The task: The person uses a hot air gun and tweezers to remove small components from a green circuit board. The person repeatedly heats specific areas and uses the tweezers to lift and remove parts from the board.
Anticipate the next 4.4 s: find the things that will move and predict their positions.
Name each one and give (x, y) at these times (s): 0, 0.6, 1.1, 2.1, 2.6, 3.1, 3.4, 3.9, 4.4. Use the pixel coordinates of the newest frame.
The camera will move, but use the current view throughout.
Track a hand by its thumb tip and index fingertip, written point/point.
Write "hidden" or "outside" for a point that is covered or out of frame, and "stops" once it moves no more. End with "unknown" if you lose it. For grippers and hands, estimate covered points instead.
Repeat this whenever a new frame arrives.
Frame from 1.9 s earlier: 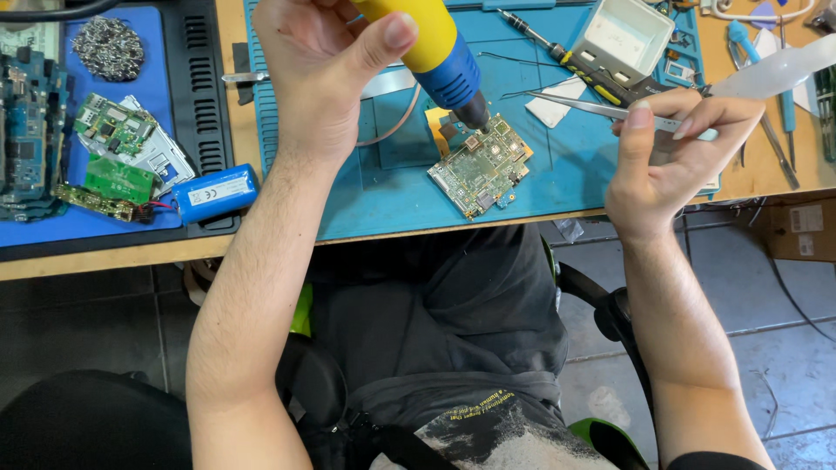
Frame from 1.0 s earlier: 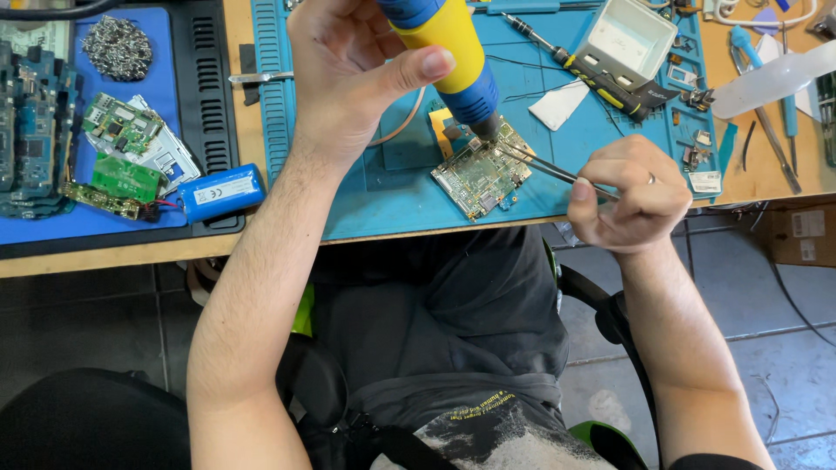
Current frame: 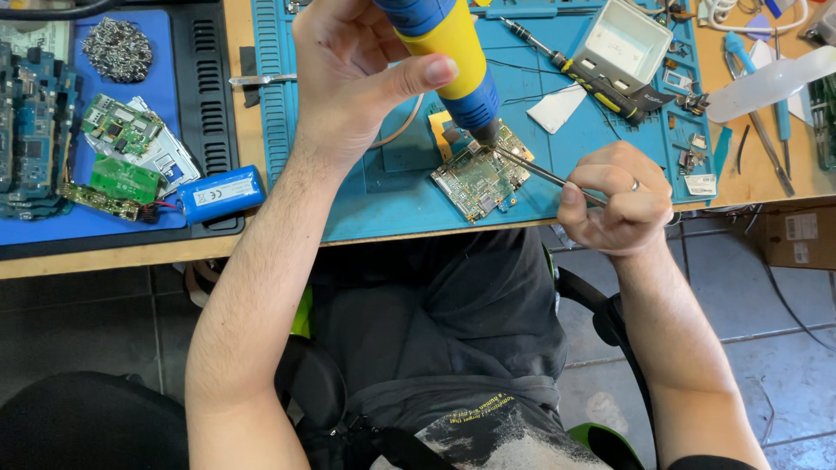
yellow and blue hot air gun: (445, 52) (446, 54) (447, 55) (446, 54) (447, 56) (430, 41) (409, 21) stops
metal tweezers: (570, 187) (568, 187) (568, 185) (569, 185) (569, 186) (592, 176) (568, 168) stops
left hand: (447, 70)/outside (450, 70)/outside (450, 72)/outside (452, 74)/outside (454, 76)/outside (432, 55)/outside (401, 23)/outside stops
right hand: (572, 182)/(612, 210) (572, 180)/(613, 209) (572, 180)/(612, 207) (572, 180)/(613, 207) (572, 180)/(612, 206) (592, 168)/(628, 211) (565, 160)/(603, 199) (556, 161)/(589, 188) (554, 158)/(584, 187)

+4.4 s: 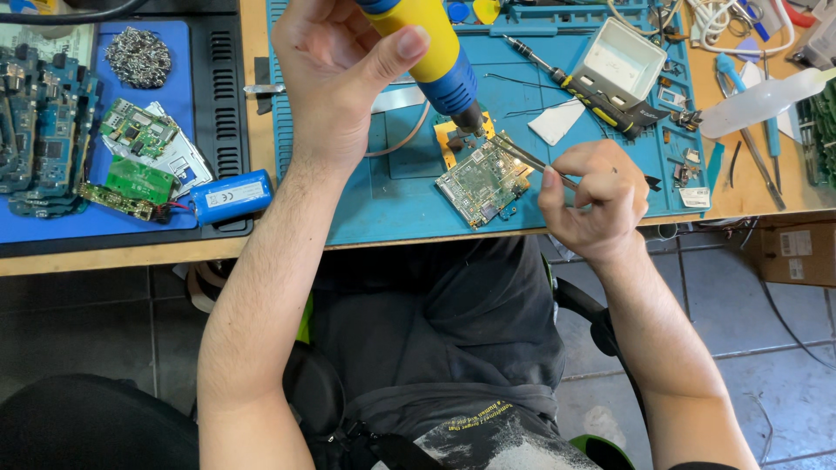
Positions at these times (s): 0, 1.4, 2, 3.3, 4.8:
yellow and blue hot air gun: (421, 37) (444, 59) (452, 65) (451, 64) (429, 43)
metal tweezers: (562, 179) (597, 184) (569, 207) (566, 205) (567, 184)
left hand: (418, 39)/outside (441, 71)/(423, 2) (456, 77)/(439, 9) (456, 78)/(438, 7) (435, 52)/outside
right hand: (554, 168)/(582, 197) (598, 174)/(634, 200) (567, 200)/(605, 232) (563, 197)/(598, 226) (556, 174)/(585, 203)

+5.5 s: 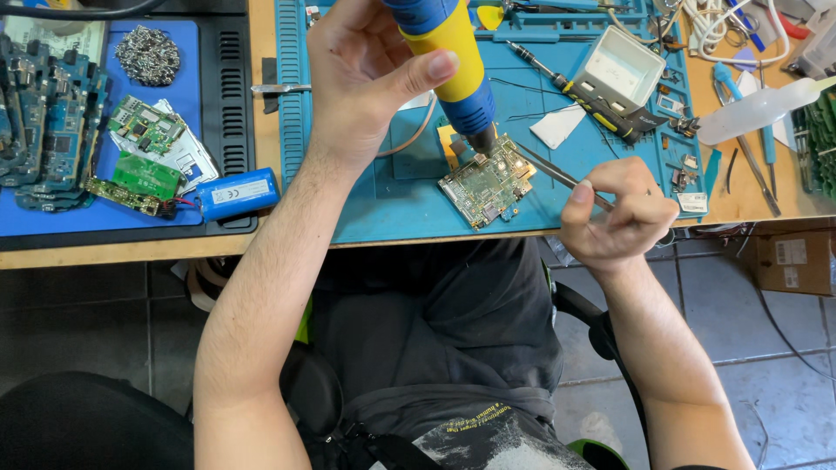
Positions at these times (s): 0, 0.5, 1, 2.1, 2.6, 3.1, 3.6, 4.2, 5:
yellow and blue hot air gun: (444, 55) (458, 67) (459, 70) (460, 70) (462, 72) (446, 56) (434, 35) (441, 53) (460, 69)
metal tweezers: (588, 195) (574, 213) (574, 217) (573, 217) (574, 217) (584, 189) (567, 184) (595, 208) (573, 215)
left hand: (447, 65)/(429, 4) (459, 77)/(448, 7) (461, 81)/(449, 10) (463, 85)/(451, 11) (463, 87)/(452, 10) (452, 69)/(433, 1) (436, 49)/outside (443, 61)/outside (462, 82)/(449, 9)
right hand: (585, 184)/(620, 215) (572, 203)/(612, 240) (572, 206)/(614, 246) (571, 205)/(612, 244) (571, 205)/(612, 245) (585, 181)/(615, 219) (559, 175)/(587, 201) (597, 198)/(631, 233) (573, 206)/(611, 243)

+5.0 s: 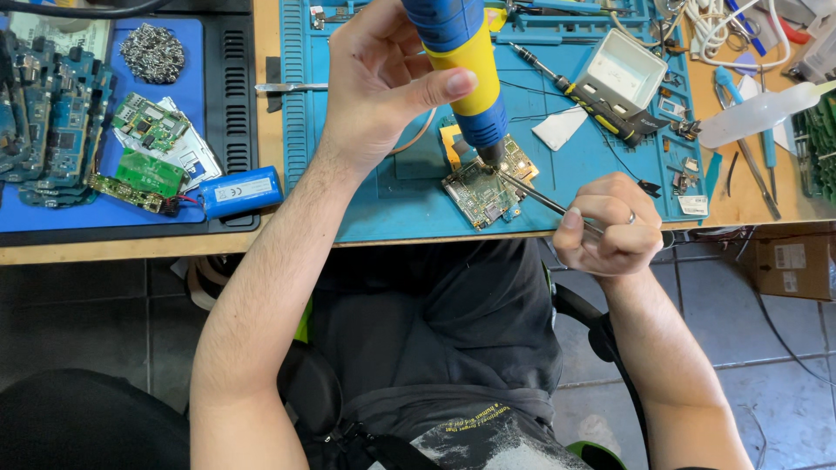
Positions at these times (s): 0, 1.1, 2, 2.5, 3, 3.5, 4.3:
yellow and blue hot air gun: (464, 70) (463, 71) (433, 40) (426, 29) (428, 31) (430, 30) (410, 17)
metal tweezers: (575, 217) (572, 217) (570, 195) (567, 188) stops
left hand: (466, 83)/(454, 10) (469, 83)/(454, 13) (433, 41)/outside (426, 27)/outside (427, 28)/outside (428, 32)/outside (407, 15)/outside
right hand: (575, 207)/(612, 244) (572, 205)/(604, 232) (571, 189)/(600, 220) (555, 180)/(582, 209) stops

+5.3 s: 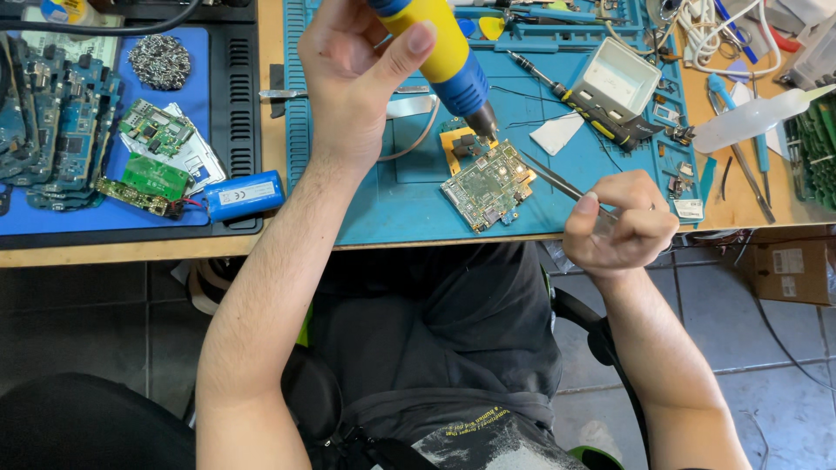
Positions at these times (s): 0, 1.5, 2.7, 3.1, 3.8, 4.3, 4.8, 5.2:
yellow and blue hot air gun: (430, 38) (464, 74) (465, 77) (465, 77) (457, 68) (415, 30) stops
metal tweezers: (590, 204) (595, 237) (577, 243) (576, 241) (586, 234) (587, 201) (569, 187) (572, 187)
left hand: (426, 35)/outside (467, 80)/(455, 17) (467, 82)/(457, 23) (469, 83)/(458, 23) (462, 74)/(447, 16) (408, 24)/outside stops
right hand: (592, 196)/(623, 224) (597, 235)/(636, 258) (575, 235)/(612, 263) (573, 235)/(612, 262) (592, 229)/(629, 255) (583, 190)/(620, 215) (562, 182)/(589, 206) (563, 182)/(593, 205)

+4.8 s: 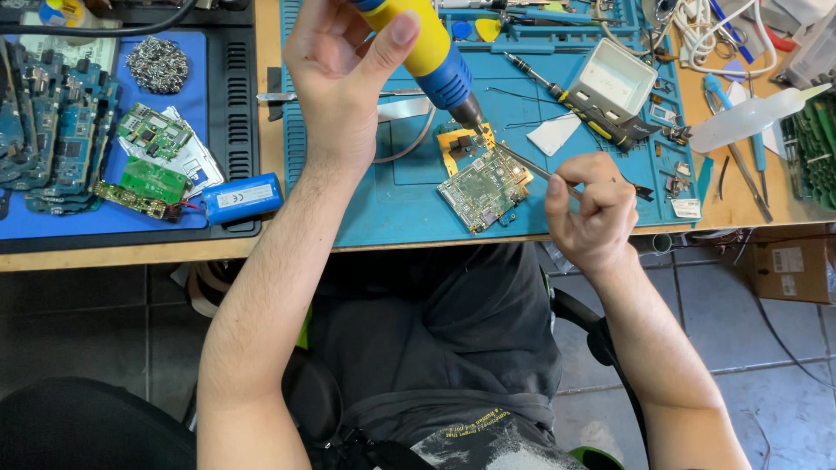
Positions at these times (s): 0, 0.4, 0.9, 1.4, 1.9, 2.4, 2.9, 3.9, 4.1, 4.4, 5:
yellow and blue hot air gun: (411, 33) (413, 33) (414, 34) (415, 35) (425, 46) (454, 71) stops
metal tweezers: (567, 188) (569, 187) (569, 186) (591, 175) (602, 170) (626, 151) (639, 142) (590, 161) (586, 160) stops
left hand: (408, 27)/outside (408, 30)/outside (410, 29)/outside (411, 30)/outside (416, 38)/(399, 5) (450, 71)/(435, 26) (457, 81)/(442, 29) stops
right hand: (559, 182)/(586, 207) (560, 182)/(590, 206) (559, 178)/(588, 202) (588, 171)/(621, 195) (607, 166)/(651, 193) (655, 150)/(696, 140) (667, 144)/(684, 154) (613, 147)/(640, 144) (608, 148)/(633, 144) stops

